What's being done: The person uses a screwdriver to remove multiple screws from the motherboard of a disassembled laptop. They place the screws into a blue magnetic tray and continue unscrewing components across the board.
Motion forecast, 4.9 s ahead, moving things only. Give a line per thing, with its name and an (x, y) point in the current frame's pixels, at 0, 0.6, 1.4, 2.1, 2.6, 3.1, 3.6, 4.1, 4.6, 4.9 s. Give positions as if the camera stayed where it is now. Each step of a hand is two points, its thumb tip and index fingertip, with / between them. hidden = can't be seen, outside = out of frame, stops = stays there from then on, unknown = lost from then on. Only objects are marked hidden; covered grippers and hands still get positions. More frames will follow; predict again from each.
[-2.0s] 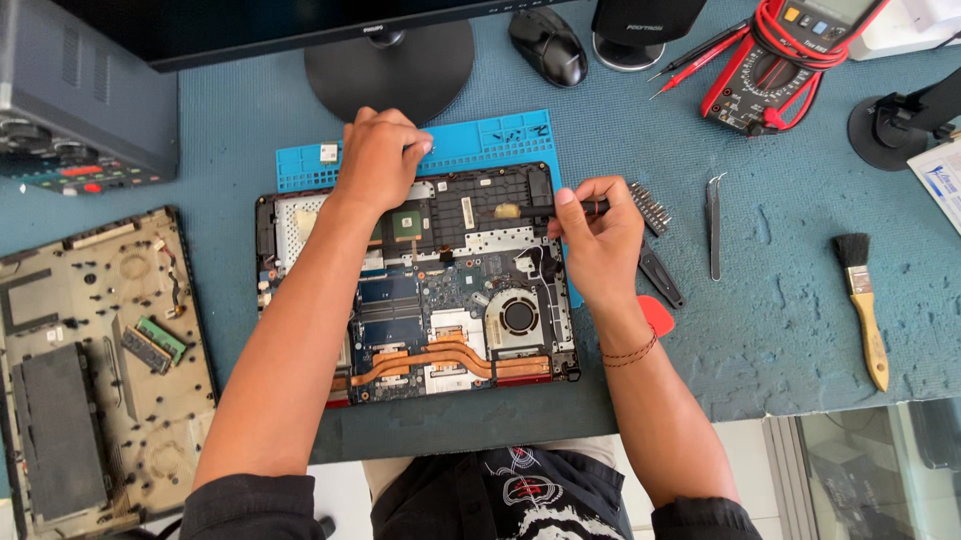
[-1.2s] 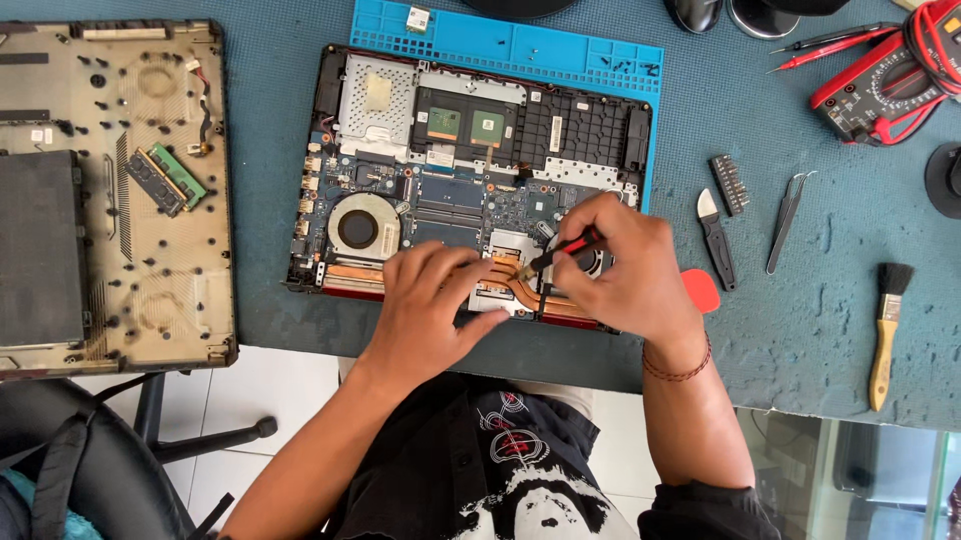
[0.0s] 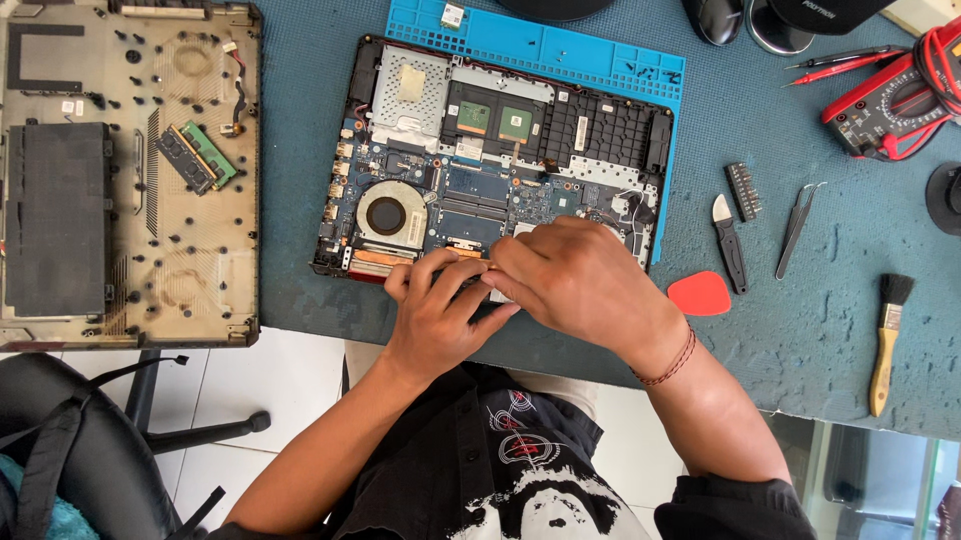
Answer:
right hand: (491, 265)/(513, 270) (518, 274)/(509, 269) (509, 280)/(522, 289) (532, 282)/(520, 296) (506, 278)/(517, 287) (494, 269)/(520, 274) (501, 267)/(514, 268) (496, 277)/(508, 272) (524, 290)/(511, 291) (512, 289)/(514, 293)

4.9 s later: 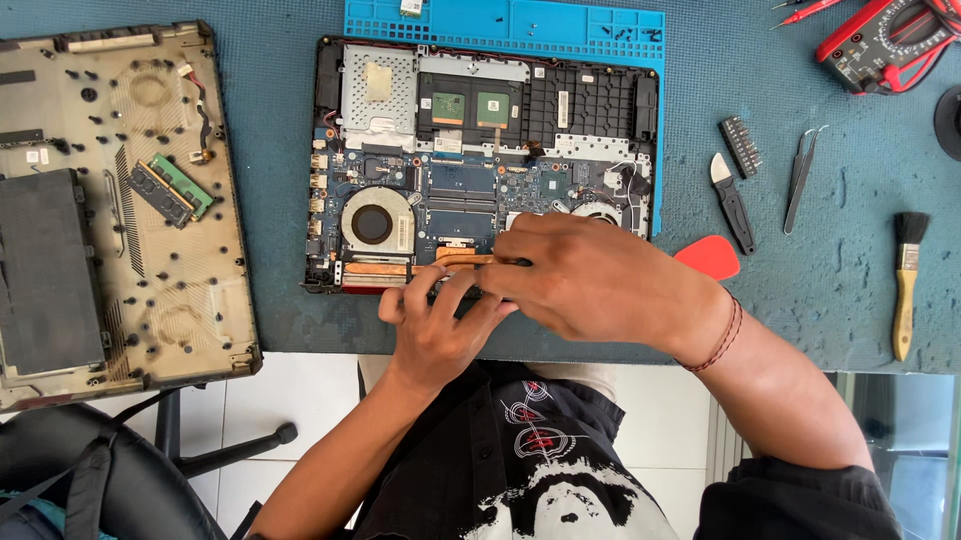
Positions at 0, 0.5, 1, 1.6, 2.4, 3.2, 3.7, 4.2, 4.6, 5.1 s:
black and red screwdriver: (512, 261) (515, 253) (509, 262) (502, 273) (506, 269) (505, 264) (514, 270) (551, 245) (532, 253) (534, 262)
left hand: (511, 297)/(493, 300) (511, 298)/(497, 296) (513, 301)/(498, 299) (513, 301)/(499, 299) (514, 299)/(498, 296) (514, 299)/(499, 296) (514, 299)/(501, 297) (504, 290)/(481, 282) (516, 302)/(487, 280) (514, 301)/(496, 288)
right hand: (507, 288)/(510, 292) (519, 277)/(507, 282) (492, 283)/(505, 269) (512, 270)/(513, 273) (515, 268)/(515, 265) (501, 264)/(512, 254) (519, 265)/(515, 264) (548, 238)/(556, 228) (514, 246)/(525, 250) (513, 251)/(526, 259)

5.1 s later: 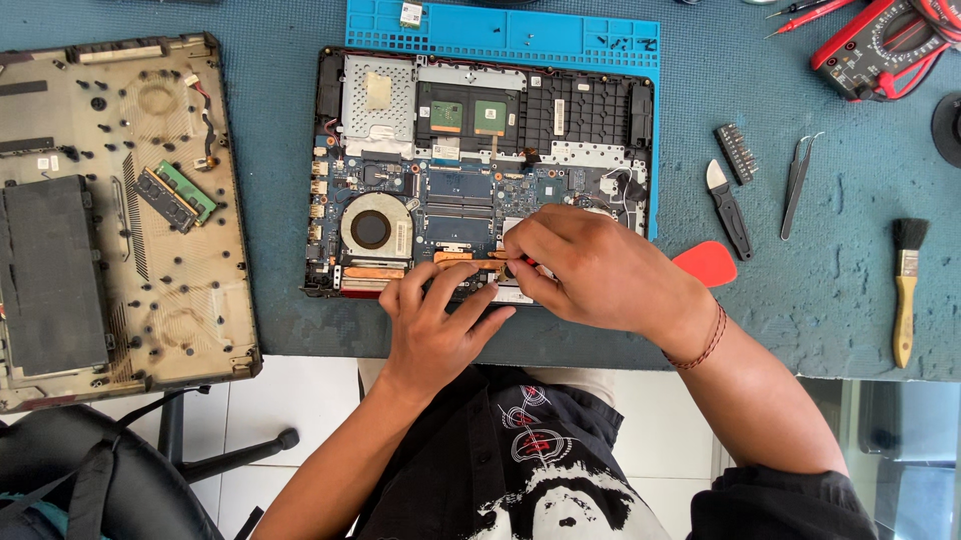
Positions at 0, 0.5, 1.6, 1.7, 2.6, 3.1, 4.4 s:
black and red screwdriver: (527, 266) (528, 272) (482, 285) (482, 285) (486, 288) (487, 289) hidden
right hand: (507, 255)/(520, 262) (510, 258)/(528, 267) (484, 274)/(510, 272) (482, 280)/(513, 273) (499, 278)/(494, 272) (500, 278)/(486, 268) (507, 290)/(490, 281)

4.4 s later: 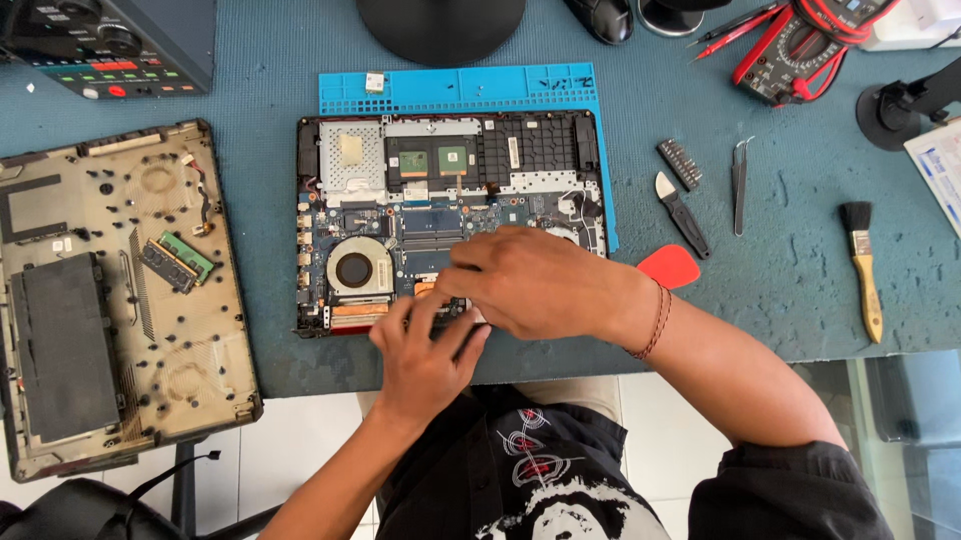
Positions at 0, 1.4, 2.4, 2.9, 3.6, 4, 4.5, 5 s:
black and red screwdriver: hidden (461, 274) (510, 256) (609, 207) (618, 225) (618, 222) (614, 223) (577, 251)
left hand: (487, 328)/(470, 322) (464, 302)/(465, 310) (467, 297)/(462, 293) (482, 159)/(477, 163) (489, 90)/(494, 83) (493, 95)/(489, 97) (486, 80)/(489, 84) (503, 271)/(513, 251)
right hand: (475, 305)/(459, 299) (479, 304)/(463, 295) (503, 253)/(501, 247) (626, 195)/(633, 197) (631, 216)/(634, 220) (632, 214)/(633, 218) (629, 212)/(632, 219) (573, 250)/(585, 236)

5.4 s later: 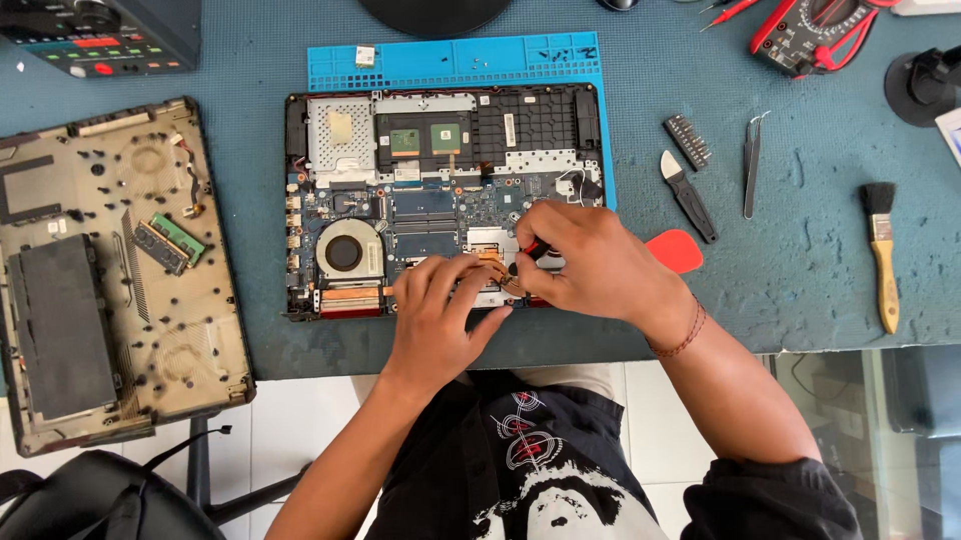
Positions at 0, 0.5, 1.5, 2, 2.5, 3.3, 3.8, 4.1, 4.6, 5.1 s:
black and red screwdriver: (529, 256) (513, 259) hidden hidden hidden (499, 279) (499, 278) (498, 278) (500, 273) (493, 282)
left hand: (509, 308)/(490, 273) (513, 305)/(494, 276) (509, 304)/(485, 286) stops
right hand: (519, 253)/(532, 246) (501, 254)/(515, 253) (485, 282)/(502, 286) (474, 277)/(493, 272) (495, 287)/(493, 274) (499, 281)/(492, 267) (495, 281)/(494, 273) (494, 279)/(493, 276) (499, 275)/(500, 273) (503, 286)/(497, 282)

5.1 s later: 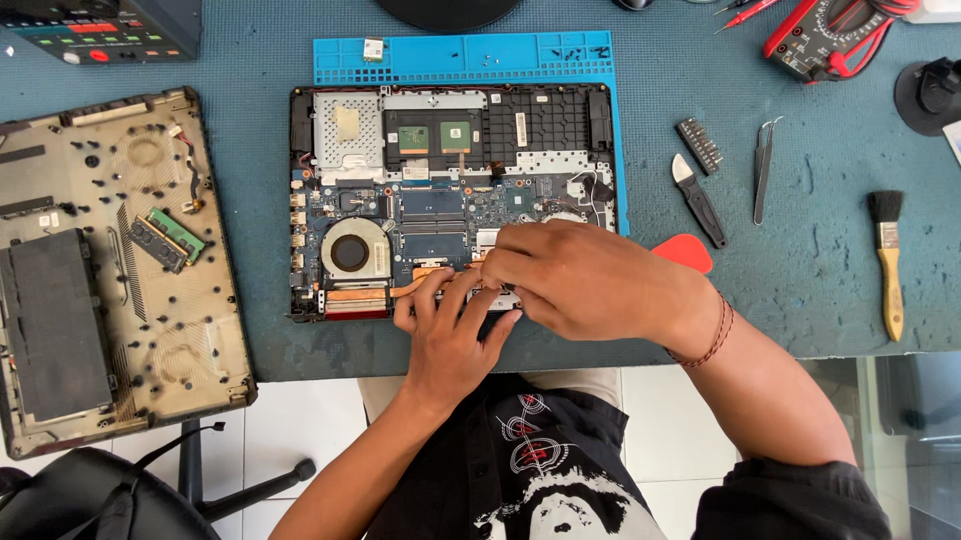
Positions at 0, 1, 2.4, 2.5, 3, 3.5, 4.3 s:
right hand: (517, 291)/(511, 287) (506, 291)/(505, 285) (499, 272)/(512, 268) (491, 280)/(501, 280) (508, 284)/(505, 283) (495, 279)/(510, 270) (496, 276)/(511, 269)

